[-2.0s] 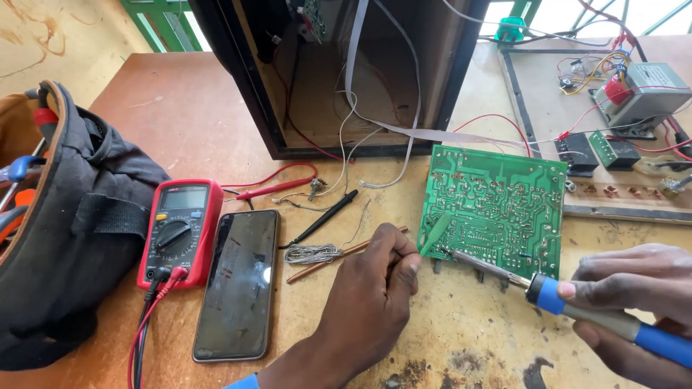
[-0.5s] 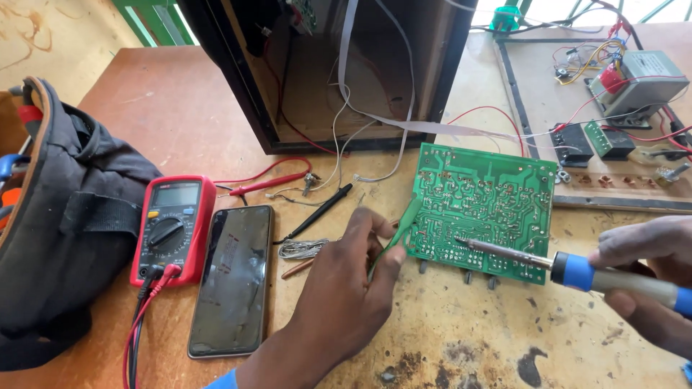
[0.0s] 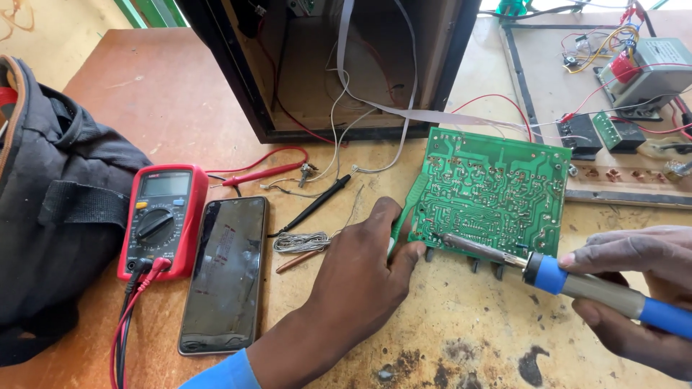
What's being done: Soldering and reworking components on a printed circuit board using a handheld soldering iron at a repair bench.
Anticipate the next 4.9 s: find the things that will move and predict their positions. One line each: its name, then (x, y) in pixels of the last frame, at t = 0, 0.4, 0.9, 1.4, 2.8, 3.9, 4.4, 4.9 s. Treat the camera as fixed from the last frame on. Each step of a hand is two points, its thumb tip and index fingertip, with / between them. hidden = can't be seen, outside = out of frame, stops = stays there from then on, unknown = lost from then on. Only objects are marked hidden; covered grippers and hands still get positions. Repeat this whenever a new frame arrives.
blue and grey soldering iron: (571, 283) (567, 285) (566, 284) (562, 282) (590, 274) (570, 274) (561, 271) (559, 275)
green toothbrush: (396, 233) (396, 232) (398, 230) (394, 228) (388, 283) (400, 249) stops
left hand: (416, 247)/(399, 240) (417, 248)/(399, 241) (417, 248)/(399, 239) (420, 238)/(403, 238) (377, 292)/(365, 298) (389, 257)/(380, 267) stops
right hand: (574, 309)/(563, 265) (567, 309)/(560, 266) (571, 305)/(558, 266) (568, 304)/(557, 261) (598, 294)/(581, 261) (583, 286)/(569, 254) (573, 285)/(558, 253) (576, 293)/(559, 257)

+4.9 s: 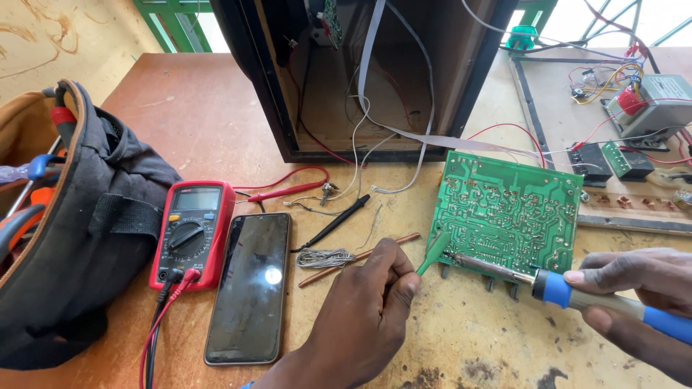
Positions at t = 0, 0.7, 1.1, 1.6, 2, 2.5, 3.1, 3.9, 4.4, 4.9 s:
blue and grey soldering iron: (574, 297) (571, 301) (593, 301) (602, 296) (593, 300) (582, 305) (587, 320) (604, 296) (588, 307) (582, 324)
green toothbrush: (422, 270) (429, 266) (423, 290) (413, 312) (419, 278) (422, 273) (448, 263) (404, 294) (429, 267) (435, 271)
left hand: (412, 278)/(404, 287) (421, 271)/(411, 284) (409, 296)/(402, 301) (401, 317)/(392, 321) (409, 282)/(398, 297) (413, 277)/(404, 290) (439, 269)/(426, 281) (394, 299)/(380, 308) (424, 270)/(410, 284) (426, 275)/(415, 286)
right hand: (592, 315)/(574, 280) (588, 319)/(572, 285) (609, 324)/(591, 287) (616, 312)/(611, 289) (607, 314)/(592, 283) (603, 327)/(584, 289) (592, 340)/(571, 320) (624, 310)/(604, 279) (600, 320)/(570, 293) (585, 335)/(585, 322)

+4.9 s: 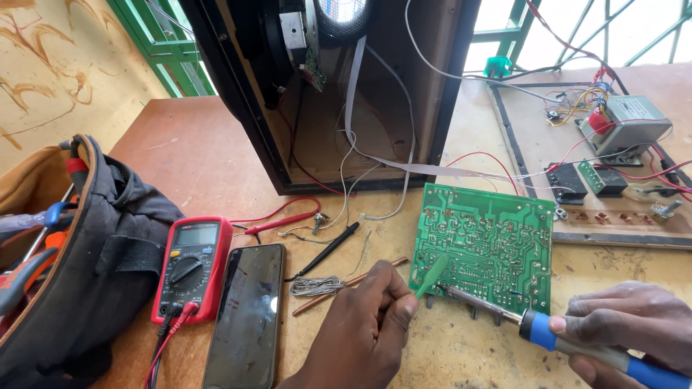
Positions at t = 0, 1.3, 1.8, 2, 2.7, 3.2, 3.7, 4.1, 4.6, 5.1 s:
blue and grey soldering iron: (561, 340) (560, 318) (557, 326) (552, 329) (580, 336) (562, 323) (555, 324) (553, 320) (550, 323) (561, 336)
green toothbrush: (419, 294) (399, 316) (412, 292) (418, 286) (423, 318) (397, 328) (396, 326) (396, 321) (399, 310) (406, 323)
left hand: (411, 299)/(401, 310) (394, 318)/(381, 337) (406, 295)/(397, 310) (410, 290)/(399, 304) (411, 324)/(404, 327) (391, 329)/(378, 346) (390, 329)/(377, 342) (388, 326)/(377, 336) (389, 317)/(383, 330) (395, 330)/(385, 337)
right hand: (563, 351)/(565, 338) (575, 334)/(557, 299) (563, 344)/(553, 323) (556, 346)/(557, 333) (587, 348)/(601, 344) (573, 339)/(551, 309) (565, 343)/(544, 313) (570, 340)/(554, 305) (561, 340)/(539, 312) (573, 355)/(556, 329)

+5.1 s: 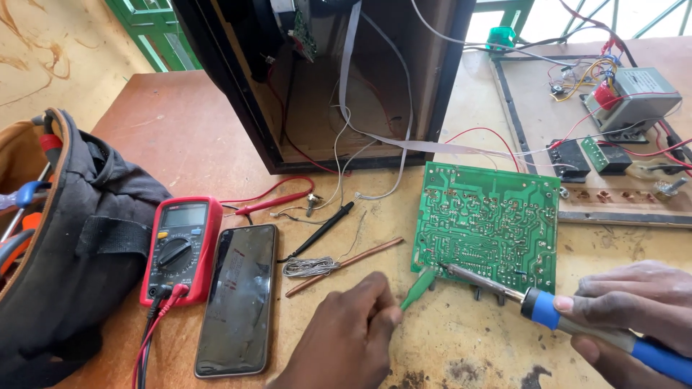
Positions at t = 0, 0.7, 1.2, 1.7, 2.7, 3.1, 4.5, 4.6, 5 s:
blue and grey soldering iron: (563, 319) (581, 314) (553, 324) (548, 331) (578, 320) (556, 315) (547, 298) (546, 301) (537, 315)
green toothbrush: (404, 306) (392, 312) (394, 285) (409, 275) (379, 306) (403, 256) (411, 238) stops
left hand: (393, 313)/(383, 320) (385, 314)/(372, 326) (386, 289)/(378, 305) (401, 280)/(391, 299) (370, 312)/(355, 325) (394, 262)/(390, 278) (403, 245)/(404, 255) stops
right hand: (575, 338)/(558, 312) (593, 327)/(570, 298) (555, 347)/(535, 307) (550, 351)/(534, 321) (587, 347)/(568, 305) (564, 334)/(547, 298) (541, 309)/(547, 313) (534, 318)/(535, 315) (527, 326)/(535, 323)

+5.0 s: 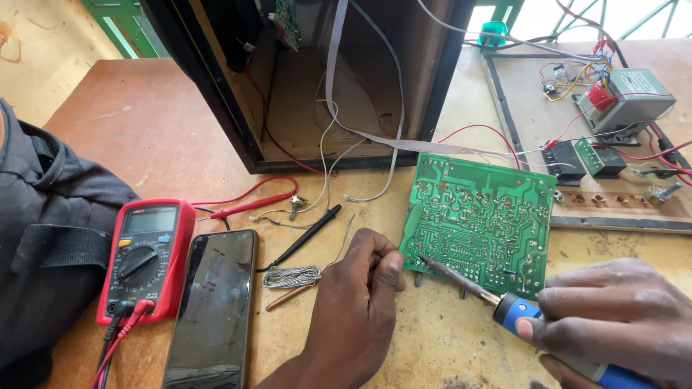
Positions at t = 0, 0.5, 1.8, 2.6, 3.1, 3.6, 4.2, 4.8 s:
blue and grey soldering iron: (540, 334) (531, 337) (563, 332) (544, 338) (542, 332) (538, 327) (536, 324) (531, 332)
green toothbrush: (402, 250) (397, 271) (401, 292) (396, 284) (397, 282) (394, 280) stops
left hand: (396, 254)/(395, 268) (391, 275)/(382, 294) (387, 302)/(376, 312) (386, 291)/(378, 305) (386, 292)/(376, 304) (383, 289)/(375, 301) (381, 283)/(375, 299) (382, 283)/(376, 299)
right hand: (529, 347)/(537, 343) (510, 338)/(546, 350) (564, 351)/(561, 336) (545, 357)/(544, 335) (545, 350)/(538, 323) (544, 345)/(526, 309) (538, 345)/(529, 313) (523, 353)/(524, 330)

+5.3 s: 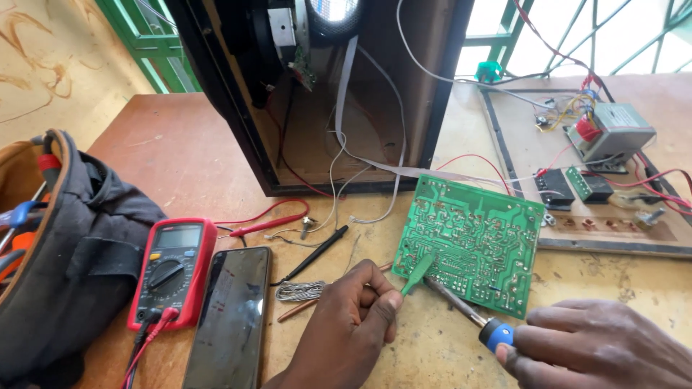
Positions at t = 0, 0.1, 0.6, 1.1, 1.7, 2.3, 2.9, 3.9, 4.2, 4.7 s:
blue and grey soldering iron: (517, 352) (522, 351) (543, 343) (526, 341) (525, 333) (526, 319) (523, 327) (528, 314) (520, 315) (515, 317)
green toothbrush: (405, 290) (412, 289) (392, 329) (394, 296) (394, 295) (394, 288) (402, 280) (384, 309) (383, 308) (383, 302)
left hand: (396, 296)/(387, 311) (401, 296)/(395, 308) (383, 333)/(372, 340) (385, 302)/(377, 314) (382, 304)/(377, 313) (386, 292)/(378, 310) (393, 285)/(386, 300) (376, 312)/(367, 325) (375, 311)/(365, 323) (375, 306)/(366, 319)
right hand: (513, 362)/(518, 362) (518, 363)/(526, 360) (535, 358)/(537, 332) (524, 358)/(514, 319) (525, 352)/(511, 316) (527, 339)/(519, 317) (516, 340)/(512, 324) (524, 326)/(521, 306) (520, 326)/(509, 305) (509, 333)/(502, 311)

